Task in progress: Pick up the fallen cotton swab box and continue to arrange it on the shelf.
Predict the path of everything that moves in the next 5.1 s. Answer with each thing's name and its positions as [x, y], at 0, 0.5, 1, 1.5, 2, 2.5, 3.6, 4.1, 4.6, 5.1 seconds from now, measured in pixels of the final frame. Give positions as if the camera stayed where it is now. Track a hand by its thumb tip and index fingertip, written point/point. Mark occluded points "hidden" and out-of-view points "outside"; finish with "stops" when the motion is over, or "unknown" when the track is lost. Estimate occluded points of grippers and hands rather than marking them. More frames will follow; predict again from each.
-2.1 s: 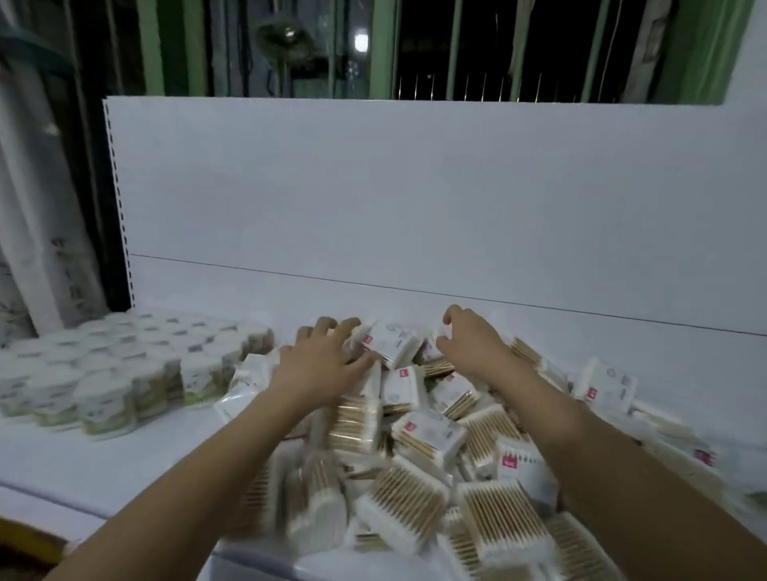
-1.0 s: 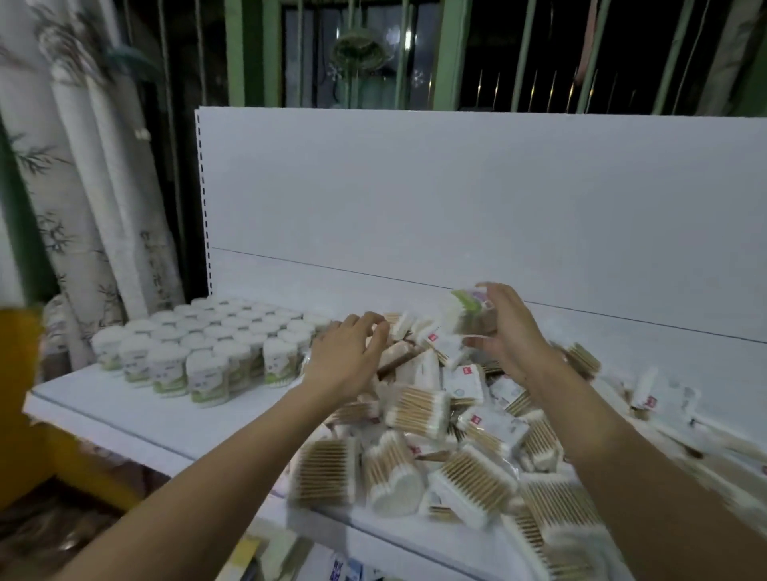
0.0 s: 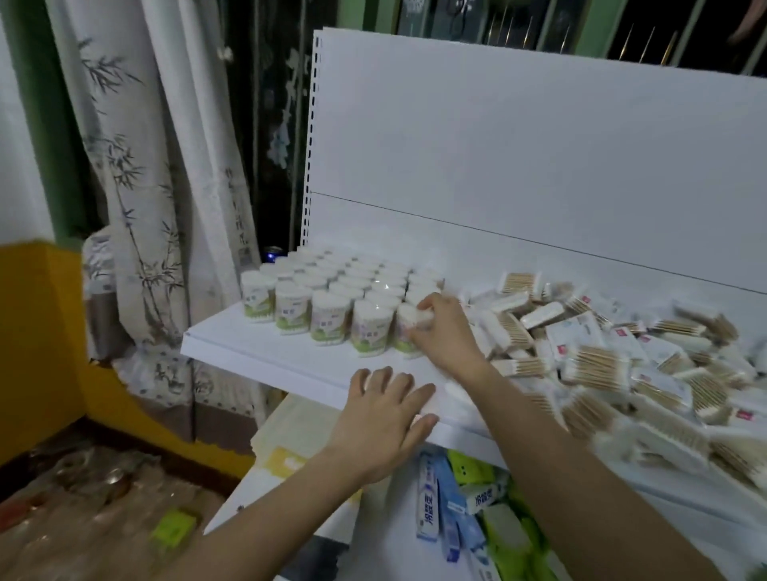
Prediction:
heart-shaped cotton swab box: [593, 422] [593, 422] [593, 422] [593, 422] [593, 422] [593, 422] [593, 422] [593, 422] [590, 414] [633, 345]
left hand: [430, 413]/[424, 391] [495, 396]/[476, 344] [521, 394]/[492, 341] [522, 364]/[497, 336] [523, 369]/[512, 359] outside outside [582, 535]/[576, 538] [512, 393]/[487, 362] [638, 375]/[652, 308]
right hand: [408, 331]/[418, 311] [467, 349]/[464, 332] [496, 329]/[485, 312] [621, 291]/[611, 300] [620, 279]/[609, 276] outside outside [590, 505]/[594, 531] [587, 432]/[578, 380] [631, 298]/[614, 341]

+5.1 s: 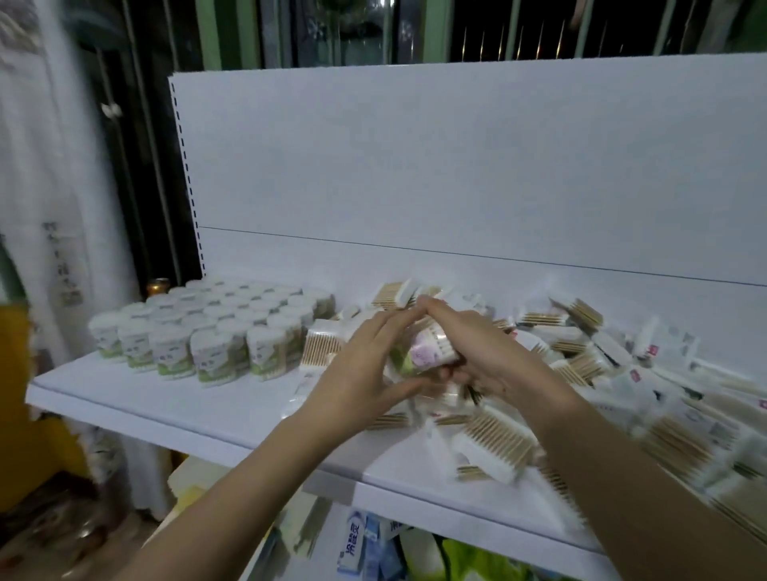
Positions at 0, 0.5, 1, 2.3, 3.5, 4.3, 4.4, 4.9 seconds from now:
heart-shaped cotton swab box: [425, 347] [259, 351] [248, 362] stops
small cotton swab packet: [321, 346] [318, 348] [315, 350] [417, 217] hidden hidden hidden hidden
left hand: [426, 379]/[425, 307] [271, 372]/[245, 336] [278, 396]/[283, 366] [370, 242]/[363, 220] [369, 354]/[342, 342] [338, 343]/[343, 346] [339, 346]/[337, 343] [340, 340]/[337, 324]
right hand: [414, 298]/[413, 345] [262, 365]/[271, 342] [291, 328]/[294, 317] [403, 227]/[407, 224] [329, 330]/[330, 306] [346, 340]/[331, 320] [342, 338]/[326, 312] [345, 331]/[339, 314]

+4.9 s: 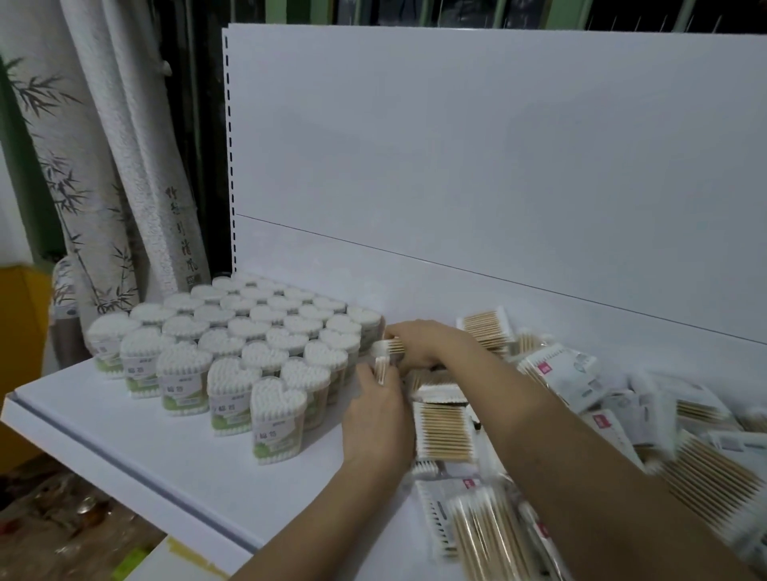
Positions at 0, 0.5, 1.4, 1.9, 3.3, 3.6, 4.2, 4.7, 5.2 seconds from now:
heart-shaped cotton swab box: hidden hidden hidden hidden [472, 282] [465, 305] [404, 311] [364, 276] [402, 303]
small cotton swab packet: [381, 369] [385, 367] [692, 380] [696, 419] hidden hidden hidden hidden hidden
small cotton swab packet: [391, 347] [389, 324] outside outside hidden hidden hidden hidden hidden
left hand: [397, 391]/[393, 367] [397, 386]/[398, 383] [701, 299]/[708, 295] [639, 336]/[629, 315] [434, 302]/[420, 274] [457, 308]/[452, 293] [401, 289]/[379, 282] [361, 267]/[347, 246] [401, 299]/[402, 265]
right hand: [397, 369]/[389, 343] [413, 326]/[389, 320] outside [735, 352]/[732, 319] [469, 308]/[459, 264] [463, 332]/[453, 270] [434, 308]/[425, 301] [380, 351]/[391, 350] [394, 375]/[402, 347]

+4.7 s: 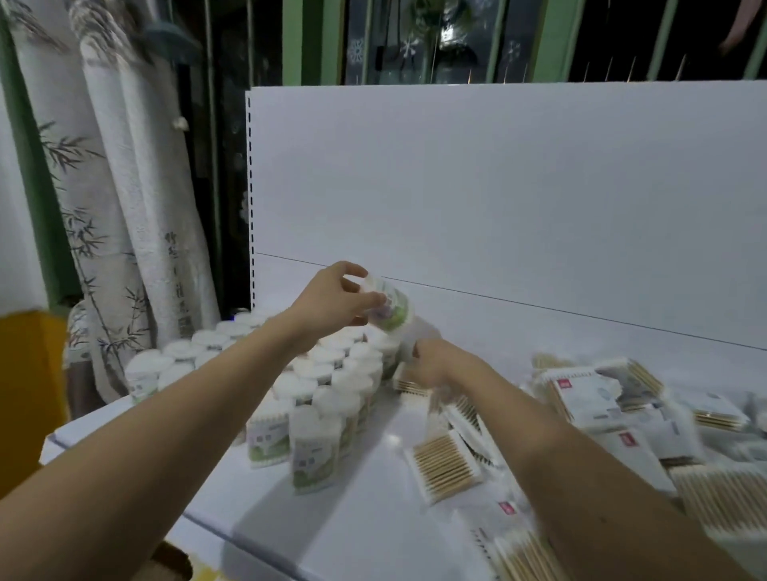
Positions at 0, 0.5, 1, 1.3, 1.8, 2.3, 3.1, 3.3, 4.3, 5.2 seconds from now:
heart-shaped cotton swab box: [386, 305] [419, 329] [418, 356] [412, 367] [418, 365] stops
heart-shaped cotton swab box: hidden hidden hidden hidden hidden hidden [419, 367] [415, 373] [417, 339] [406, 378]
heart-shaped cotton swab box: [527, 557] [527, 557] [527, 557] [527, 557] [527, 557] outside [637, 450] [655, 419] stops
left hand: [385, 296]/[370, 278] [421, 326]/[419, 293] [426, 348]/[425, 329] [423, 364]/[432, 328] [446, 381]/[450, 360] [450, 412]/[442, 425] [421, 399]/[423, 354] [441, 379]/[422, 359] [411, 344]/[401, 346] [412, 383]/[404, 347]
right hand: [404, 377]/[413, 375] [416, 401]/[422, 372] [441, 400]/[455, 378] [433, 389]/[451, 382] [488, 392]/[481, 391] outside/[506, 552] [644, 394]/[676, 344] [514, 408]/[507, 381] [419, 399]/[432, 394] [430, 404]/[437, 380]

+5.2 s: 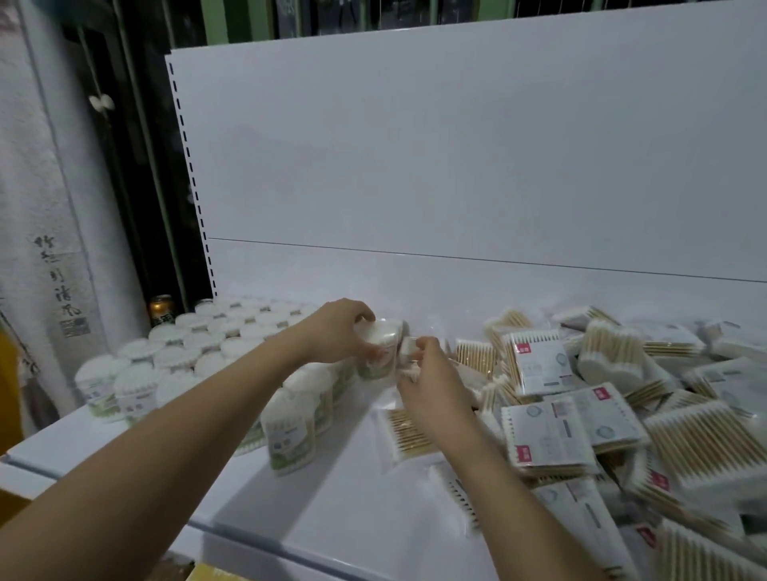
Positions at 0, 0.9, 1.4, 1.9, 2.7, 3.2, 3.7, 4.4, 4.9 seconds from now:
heart-shaped cotton swab box: [611, 357] [611, 357] [611, 354] [611, 352] outside [743, 340] [726, 377] outside [747, 358]
left hand: [382, 351]/[373, 317] [398, 330]/[389, 301] [511, 418]/[504, 392] [624, 576]/[597, 424] [729, 351]/[709, 261] outside outside/[724, 452] outside/[731, 236] outside/[756, 301]
right hand: [402, 370]/[407, 345] [412, 389]/[405, 381] [527, 335]/[504, 329] [646, 359]/[629, 326] outside outside/[737, 300] [745, 372]/[720, 324] outside [761, 291]/[688, 352]

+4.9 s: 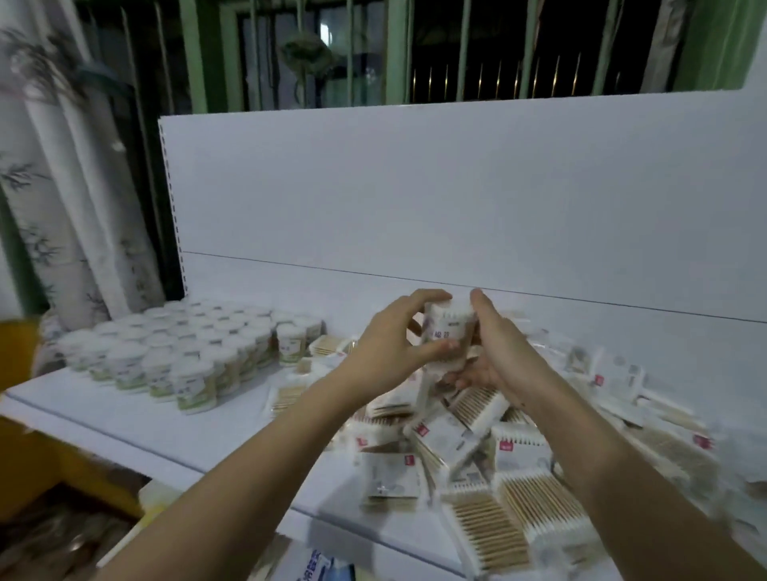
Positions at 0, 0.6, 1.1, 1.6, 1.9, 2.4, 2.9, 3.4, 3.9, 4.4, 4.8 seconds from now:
heart-shaped cotton swab box: [447, 333] [265, 330] [283, 349] stops
small cotton swab packet: hidden hidden hidden hidden [314, 341] [318, 343] [317, 296] [334, 291] [377, 288] [613, 324] [656, 398]
small cotton swab packet: [289, 397] [289, 397] [289, 397] [289, 397] [289, 397] [289, 397] [289, 397] [289, 397] [301, 384] [524, 305] [624, 375]
left hand: [455, 341]/[452, 297] [262, 327]/[268, 299] [280, 338]/[282, 322] [304, 350]/[306, 331] [313, 377]/[309, 366] [308, 374]/[311, 375] [322, 375]/[326, 360] [321, 348]/[318, 319] [293, 406]/[316, 363] [529, 329]/[534, 280] [626, 404]/[630, 331]
right hand: [473, 293]/[439, 334] [312, 334]/[315, 346] [297, 365]/[309, 363] [322, 344]/[326, 340] [304, 354]/[326, 338] [314, 357]/[335, 343] [309, 307]/[334, 291] [323, 304]/[345, 292] [374, 305]/[390, 282] [590, 338]/[612, 316] [618, 420]/[649, 369]

